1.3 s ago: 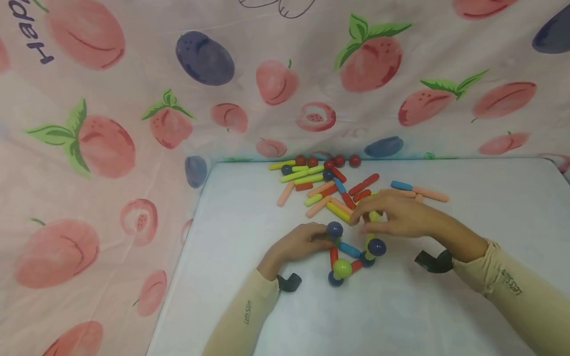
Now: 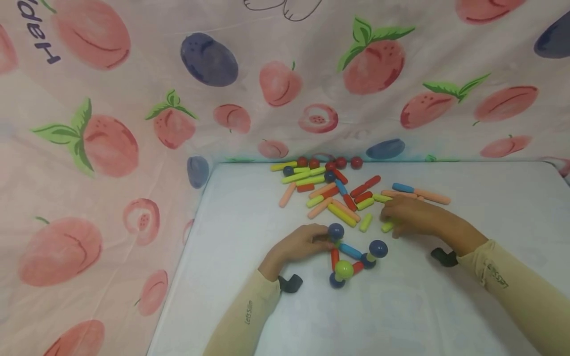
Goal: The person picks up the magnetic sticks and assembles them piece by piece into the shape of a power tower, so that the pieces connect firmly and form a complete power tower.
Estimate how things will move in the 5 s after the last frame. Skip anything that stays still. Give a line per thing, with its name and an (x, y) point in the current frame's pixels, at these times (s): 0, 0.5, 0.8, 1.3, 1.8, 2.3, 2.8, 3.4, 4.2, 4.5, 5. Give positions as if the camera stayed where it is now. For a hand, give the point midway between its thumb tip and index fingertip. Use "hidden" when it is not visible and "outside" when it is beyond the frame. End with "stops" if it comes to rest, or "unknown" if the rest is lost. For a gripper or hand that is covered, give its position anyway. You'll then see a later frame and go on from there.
lime green ball: (344, 270) (344, 270) (344, 270) (339, 270) (338, 271) (318, 249) (322, 244) (328, 237) (327, 231) (336, 225) (345, 220)
long lime stick: (387, 226) (378, 214) (363, 253) (357, 260) (357, 264) (340, 263) (335, 266) (336, 264) (333, 256) (333, 253) (335, 243)
long peach stick: (424, 209) (424, 209) (424, 209) (424, 209) (424, 209) (414, 215) (406, 219) (370, 254) (362, 264) (359, 267) (352, 264)
left hand: (336, 245) (337, 244) (337, 244) (332, 241) (345, 277) (328, 258) (337, 255) (337, 254) (339, 268) (342, 261) (334, 254)
right hand: (386, 229) (377, 217) (366, 252) (359, 263) (365, 264) (401, 227) (399, 222) (363, 253) (356, 266) (357, 267) (362, 265)

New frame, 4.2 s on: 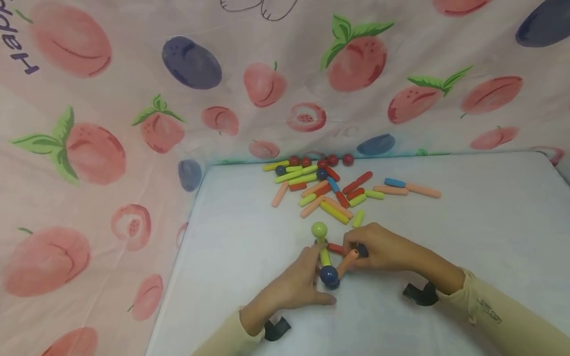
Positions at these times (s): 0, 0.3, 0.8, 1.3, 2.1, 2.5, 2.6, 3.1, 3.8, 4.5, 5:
triangular magnetic tower frame: (336, 257) (335, 254) (337, 250) (340, 264) (354, 257) (354, 249) (353, 248) (347, 246) stops
lime green ball: (319, 229) (327, 223) (336, 218) (361, 246) (384, 254) (382, 255) (379, 256) (374, 257) stops
long lime stick: (324, 254) (324, 251) (327, 241) (338, 251) (358, 247) (361, 243) (363, 244) (360, 242) (355, 238) stops
long peach stick: (347, 262) (343, 264) (338, 261) (328, 272) (340, 255) (340, 246) (341, 241) stops
long peach stick: (424, 190) (424, 190) (424, 190) (414, 193) (402, 197) (383, 208) (370, 228) (350, 255) (345, 261) stops
short blue stick: (395, 183) (395, 183) (395, 183) (395, 183) (395, 183) (395, 183) (395, 183) (395, 183) (395, 183) (389, 200) (349, 257)
left hand: (331, 265) (334, 259) (326, 252) (330, 252) (346, 259) (342, 254) (340, 253) (340, 251) (333, 252) (332, 261) (341, 258)
right hand: (347, 264) (348, 265) (353, 262) (406, 187) (399, 198) (379, 209) (368, 227) (348, 261) (366, 263) (385, 200) (354, 256)

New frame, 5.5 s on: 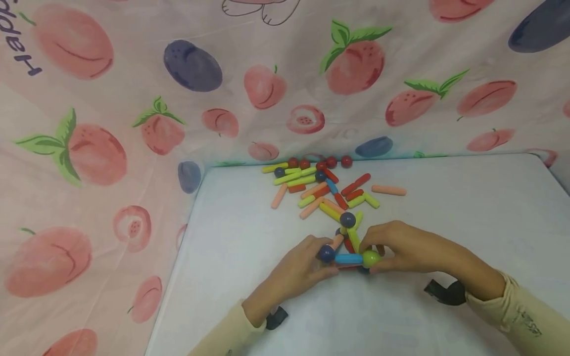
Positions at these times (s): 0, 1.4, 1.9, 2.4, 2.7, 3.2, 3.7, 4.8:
lime green ball: (371, 259) (345, 279) (329, 266) (330, 260) (324, 250) (314, 234) (325, 227) (340, 217)
long lime stick: (354, 239) (353, 260) (349, 258) (347, 262) (339, 263) hidden hidden hidden
long peach stick: (337, 241) (338, 245) (342, 238) (346, 233) (350, 240) (348, 256) (344, 262) hidden
short blue stick: (349, 259) (330, 260) (328, 244) (335, 233) (333, 234) (336, 234) (337, 231) (350, 232)
short lime stick: (371, 200) (371, 199) (364, 204) (351, 254) (341, 257) (326, 256) (325, 246) (331, 231)
short lime stick: (358, 221) (358, 221) (358, 221) (358, 221) (358, 221) (361, 223) (349, 234) (338, 252)
left hand: (337, 254) (326, 240) (326, 246) (341, 254) (335, 255) (325, 246) (322, 229) (329, 252)
right hand: (364, 265) (373, 201) (365, 211) (351, 259) (361, 262) (364, 225) (354, 236) (355, 261)

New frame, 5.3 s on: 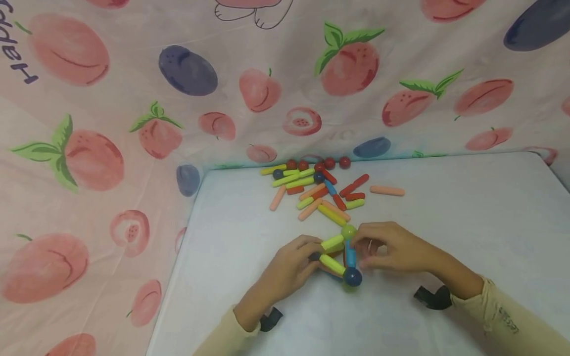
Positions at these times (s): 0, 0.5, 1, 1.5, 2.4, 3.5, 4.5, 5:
lime green ball: (349, 232) (361, 249) (366, 254) (359, 262) (332, 280) hidden (316, 246) (326, 229)
short blue stick: (350, 255) (349, 267) (349, 267) (337, 265) (324, 257) (323, 253) (336, 249) (342, 244)
short lime stick: (332, 242) (339, 246) (344, 245) (343, 245) (347, 263) (339, 270) (323, 267) (324, 248)
short lime stick: (332, 264) (326, 262) (327, 257) (321, 248) (339, 243) (342, 248) (346, 271) (339, 264)
short lime stick: (354, 204) (352, 207) (368, 234) (361, 254) (334, 275) (318, 269) (315, 240) (326, 225)
short red stick: (354, 196) (354, 196) (354, 196) (354, 196) (362, 199) (363, 256) (331, 286) (316, 266)
left hand: (325, 258) (323, 247) (335, 259) (324, 251) (318, 238) (338, 255) (321, 242) (325, 235)
right hand: (356, 251) (358, 208) (367, 235) (366, 238) (364, 208) (362, 262) (362, 189) (358, 192)

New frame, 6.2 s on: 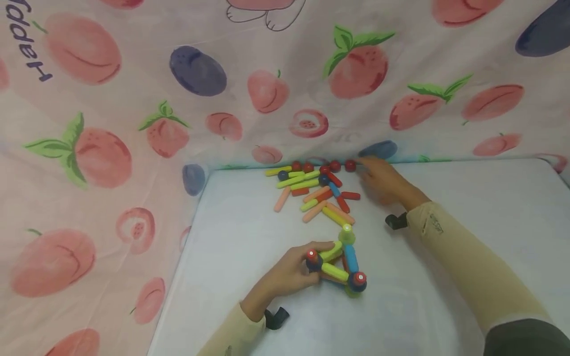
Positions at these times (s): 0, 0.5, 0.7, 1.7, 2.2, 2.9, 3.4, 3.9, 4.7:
triangular magnetic tower frame: (339, 265) (334, 259) (340, 257) (338, 263) (332, 263) (331, 249) (332, 249) (324, 260) (326, 261)
lime green ball: (346, 238) (357, 251) (364, 255) (357, 276) (346, 284) (319, 266) (318, 265) (303, 244) (315, 236)
short blue stick: (351, 259) (343, 265) (347, 266) (335, 267) (325, 268) (320, 237) (320, 236) (324, 245) (333, 247)
short lime stick: (331, 254) (337, 245) (344, 244) (347, 252) (343, 253) (337, 256) (337, 256) (311, 259) (313, 248)
short lime stick: (335, 272) (322, 259) (327, 253) (328, 249) (326, 248) (336, 235) (336, 235) (336, 263) (330, 269)
short lime stick: (346, 231) (359, 242) (366, 246) hidden hidden hidden hidden hidden hidden
short red stick: (313, 257) (315, 232) (325, 226) (343, 224) (346, 229) hidden hidden hidden hidden
short red stick: (360, 279) (327, 277) (327, 270) (310, 256) (304, 249) (318, 215) (319, 215) (348, 239) (354, 254)
red ball: (350, 166) (352, 172) (347, 182) (362, 262) (348, 271) (316, 251) (317, 250) (301, 231) (313, 221)
red ball: (335, 166) (335, 166) (335, 166) (335, 166) (343, 171) (359, 233) (360, 233) (321, 275) (306, 266)
left hand: (329, 259) (312, 242) (326, 254) (327, 256) (321, 252) (316, 223) (324, 244) (312, 237) (320, 237)
right hand: (357, 170) (351, 176) (346, 186) (348, 174) (342, 176) (357, 233) (357, 238) (338, 178) (327, 181)

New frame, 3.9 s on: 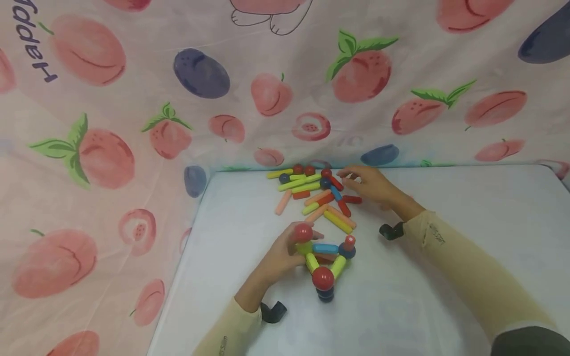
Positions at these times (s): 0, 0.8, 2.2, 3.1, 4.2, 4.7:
triangular magnetic tower frame: (325, 263) (327, 264) (327, 256) (338, 254) (339, 255) (335, 264)
lime green ball: (305, 247) (316, 239) (318, 228) (338, 227) (337, 230) (344, 241)
short blue stick: (325, 248) (334, 250) (333, 243) (347, 245) (344, 244) hidden
long peach stick: (401, 202) (401, 202) (401, 202) (379, 202) (337, 258) (328, 267)
short lime stick: (312, 262) (315, 251) (316, 246) (329, 241) (329, 243) (330, 249)
short lime stick: (338, 266) (332, 272) (328, 263) (337, 264) (339, 268) (331, 278)
short red stick: (350, 242) (355, 257) hidden hidden hidden hidden
red ball: (303, 233) (315, 224) (317, 213) (339, 211) (339, 214) (347, 226)
red ball: (322, 278) (308, 269) (302, 254) (312, 246) (309, 249) (305, 249)
dark blue ball: (325, 183) (328, 183) (357, 251) (364, 258) (367, 249) (353, 275)
left hand: (314, 240) (322, 240) (315, 229) (328, 249) (330, 254) (324, 259)
right hand: (340, 181) (329, 184) (354, 254) (375, 201) (352, 264) (352, 276)

